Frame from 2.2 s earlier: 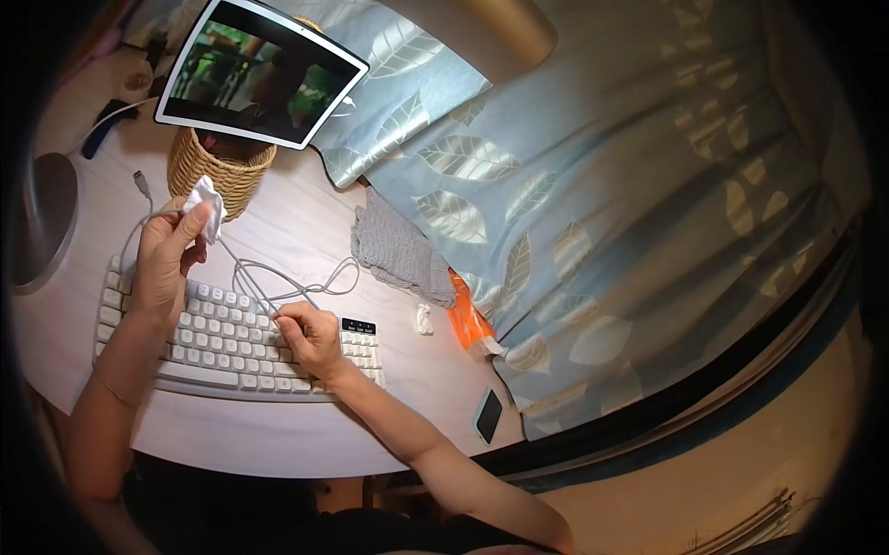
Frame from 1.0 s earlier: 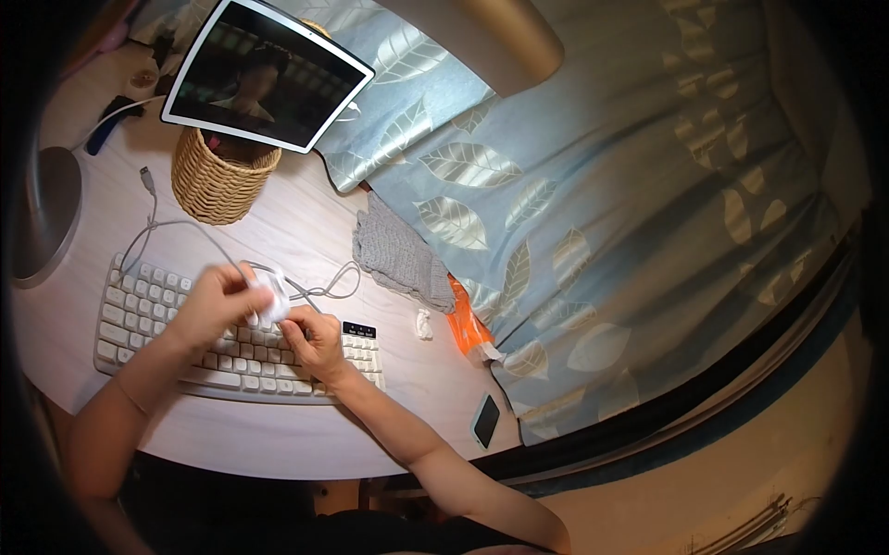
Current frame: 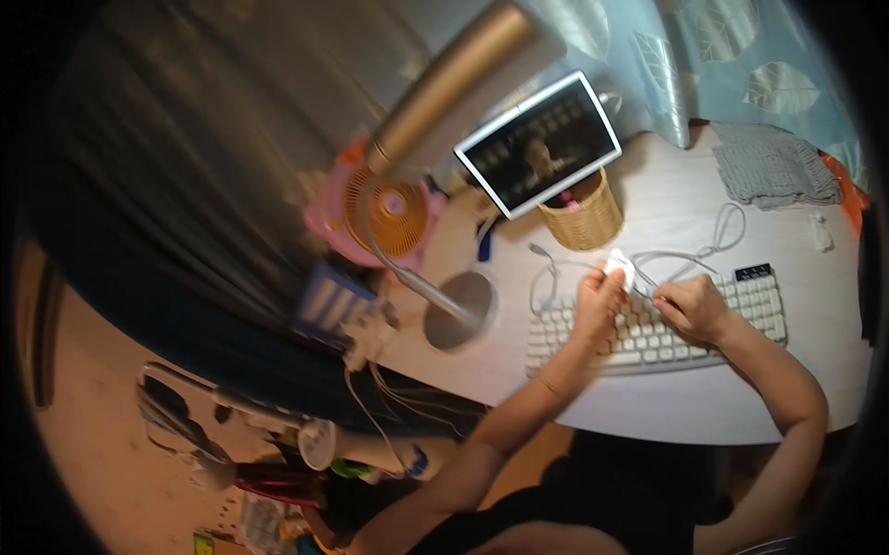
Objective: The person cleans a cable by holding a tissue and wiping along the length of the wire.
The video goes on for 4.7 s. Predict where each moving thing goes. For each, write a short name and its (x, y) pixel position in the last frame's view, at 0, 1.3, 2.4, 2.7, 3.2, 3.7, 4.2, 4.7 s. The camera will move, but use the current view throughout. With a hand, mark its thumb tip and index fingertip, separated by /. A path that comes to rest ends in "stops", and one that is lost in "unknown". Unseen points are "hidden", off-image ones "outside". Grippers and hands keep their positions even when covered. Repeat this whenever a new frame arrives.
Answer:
white tissue: (620, 268) (641, 302) (564, 261) (614, 288) (575, 271) (571, 271) (595, 280) (635, 300)
left hand: (616, 268)/(618, 269) (636, 300)/(635, 298) (556, 264)/(566, 263) (611, 284)/(608, 282) (565, 272)/(575, 268) (558, 270)/(569, 267) (589, 277)/(595, 275) (631, 293)/(630, 295)
right hand: (660, 302)/(664, 301) (674, 314)/(680, 308) (672, 294)/(675, 296) (669, 299)/(672, 299) (669, 303)/(670, 301) stops

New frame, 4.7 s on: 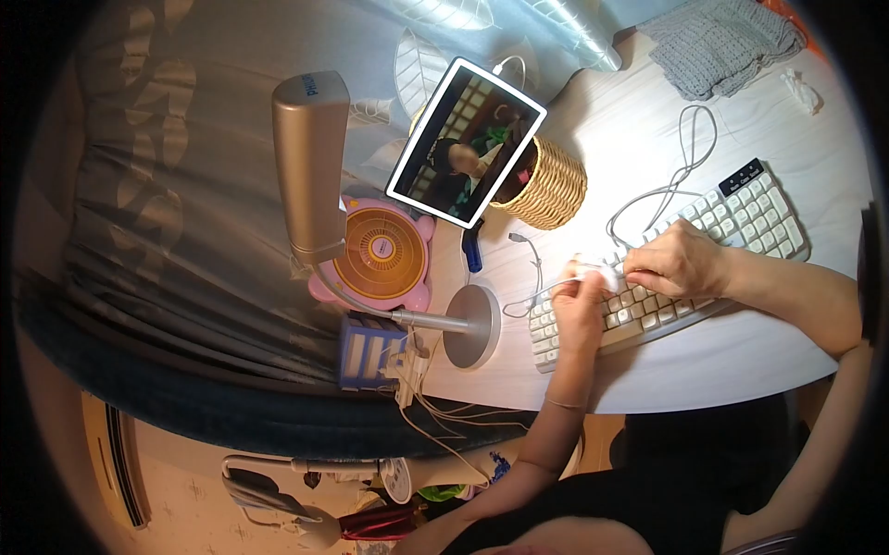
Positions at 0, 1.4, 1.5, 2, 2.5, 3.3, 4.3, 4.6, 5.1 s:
white tissue: (600, 273) (554, 265) (556, 249) (613, 257) (552, 255) (575, 253) (614, 258) (554, 240) (546, 229)
gray keyboard USB cable: (622, 268) (617, 275) (616, 275) (626, 228) (600, 251) (612, 258) (619, 234) (610, 258) (619, 263)
left hand: (593, 269)/(594, 270) (550, 263)/(552, 262) (553, 253)/(555, 253) (606, 254)/(606, 260) (545, 253)/(558, 262) (569, 252)/(579, 259) (607, 257)/(605, 265) (549, 239)/(560, 251) (538, 231)/(547, 238)
right hand: (636, 274)/(641, 270) (628, 279)/(629, 274) (627, 278)/(627, 274) (629, 256)/(628, 257) (629, 249)/(630, 251) (630, 253)/(637, 251) (627, 269)/(623, 255) (628, 257)/(631, 259) (625, 262)/(629, 261)

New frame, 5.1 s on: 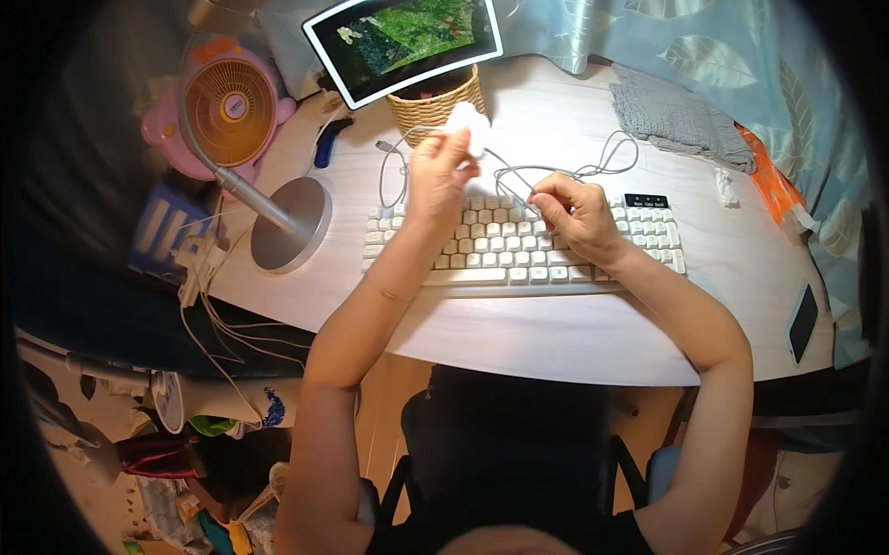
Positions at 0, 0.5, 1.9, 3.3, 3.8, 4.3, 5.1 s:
white tissue: (469, 128) (536, 196) (438, 126) (448, 129) (511, 175) (519, 182) (524, 188)
gray keyboard USB cable: (529, 197) (550, 173) (520, 198) (521, 197) (530, 190) (538, 176) (546, 175)
left hand: (463, 124)/(463, 138) (525, 193)/(530, 196) (429, 129)/(438, 134) (438, 132)/(449, 138) (502, 168)/(503, 178) (510, 176)/(510, 181) (517, 185)/(516, 189)

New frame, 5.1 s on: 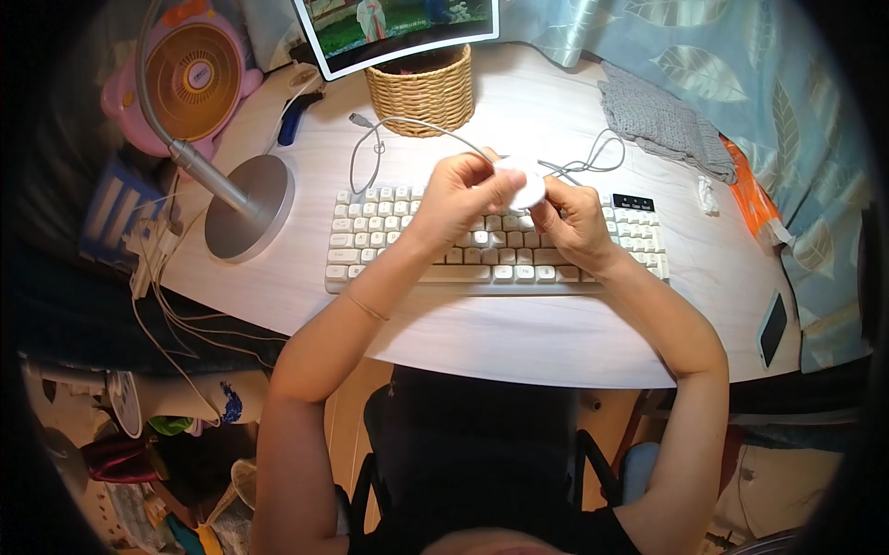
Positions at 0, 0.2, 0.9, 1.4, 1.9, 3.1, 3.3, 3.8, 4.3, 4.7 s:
white tissue: (524, 182) (518, 171) (515, 170) (516, 174) (422, 106) (526, 184) stops
gray keyboard USB cable: (547, 169) (538, 170) (537, 167) (538, 169) (515, 191) (549, 167) stops
left hand: (517, 178)/(514, 182) (509, 166)/(506, 176) (511, 162)/(505, 174) (510, 170)/(507, 175) (415, 102)/(422, 119) (522, 178)/(516, 183) (521, 181)/(520, 180) (519, 174)/(524, 175) (519, 175)/(522, 178) (519, 176)/(525, 184)

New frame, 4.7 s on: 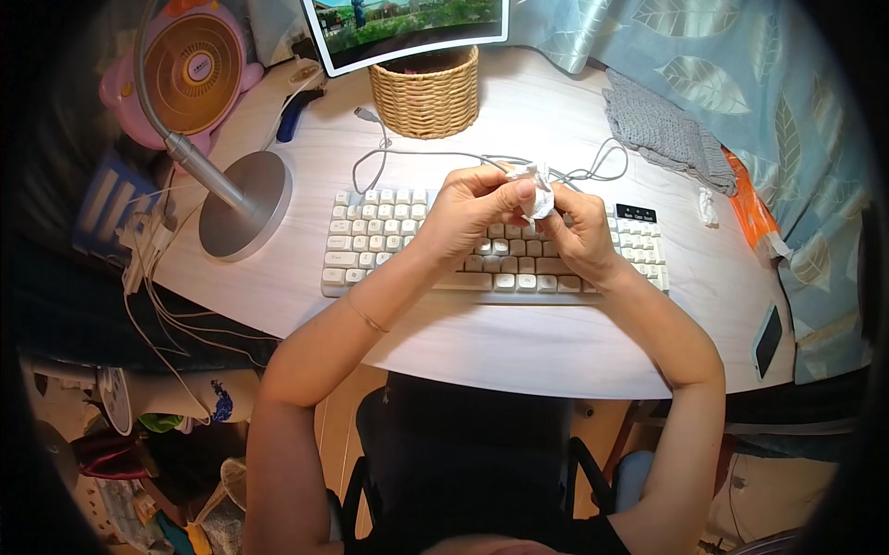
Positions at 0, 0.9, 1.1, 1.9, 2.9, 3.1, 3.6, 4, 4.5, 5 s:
white tissue: (536, 191) (532, 187) (500, 156) (535, 193) (472, 130) (460, 121) (489, 144) (526, 183) (448, 116) (473, 129)
gray keyboard USB cable: (558, 176) (554, 174) (521, 194) (559, 177) (517, 199) (518, 199) (519, 198) (552, 176) (517, 199) (518, 199)
left hand: (527, 184)/(532, 192) (524, 181)/(526, 186) (495, 152)/(501, 157) (524, 180)/(527, 194) (465, 128)/(475, 146) (453, 119)/(463, 141) (485, 145)/(489, 159) (522, 176)/(518, 187) (444, 112)/(454, 137) (472, 125)/(476, 147)

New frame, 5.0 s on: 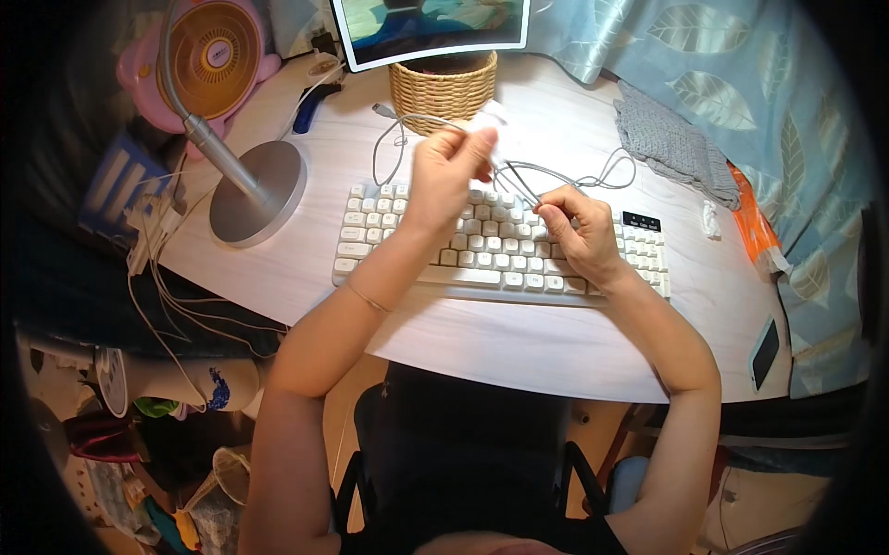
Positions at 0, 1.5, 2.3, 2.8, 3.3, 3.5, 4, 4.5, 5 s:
white tissue: (493, 130) (532, 174) (486, 126) (554, 203) (484, 127) (543, 190) (521, 155) (556, 204) (528, 165)
gray keyboard USB cable: (532, 200) (555, 180) (532, 200) (571, 182) (534, 200) (567, 182) (538, 195) (568, 180) (537, 200)
left hand: (493, 127)/(495, 147) (529, 168)/(524, 180) (481, 121)/(485, 141) (551, 197)/(544, 200) (481, 122)/(486, 147) (535, 184)/(531, 193) (515, 153)/(522, 157) (547, 194)/(543, 201) (521, 158)/(517, 171)

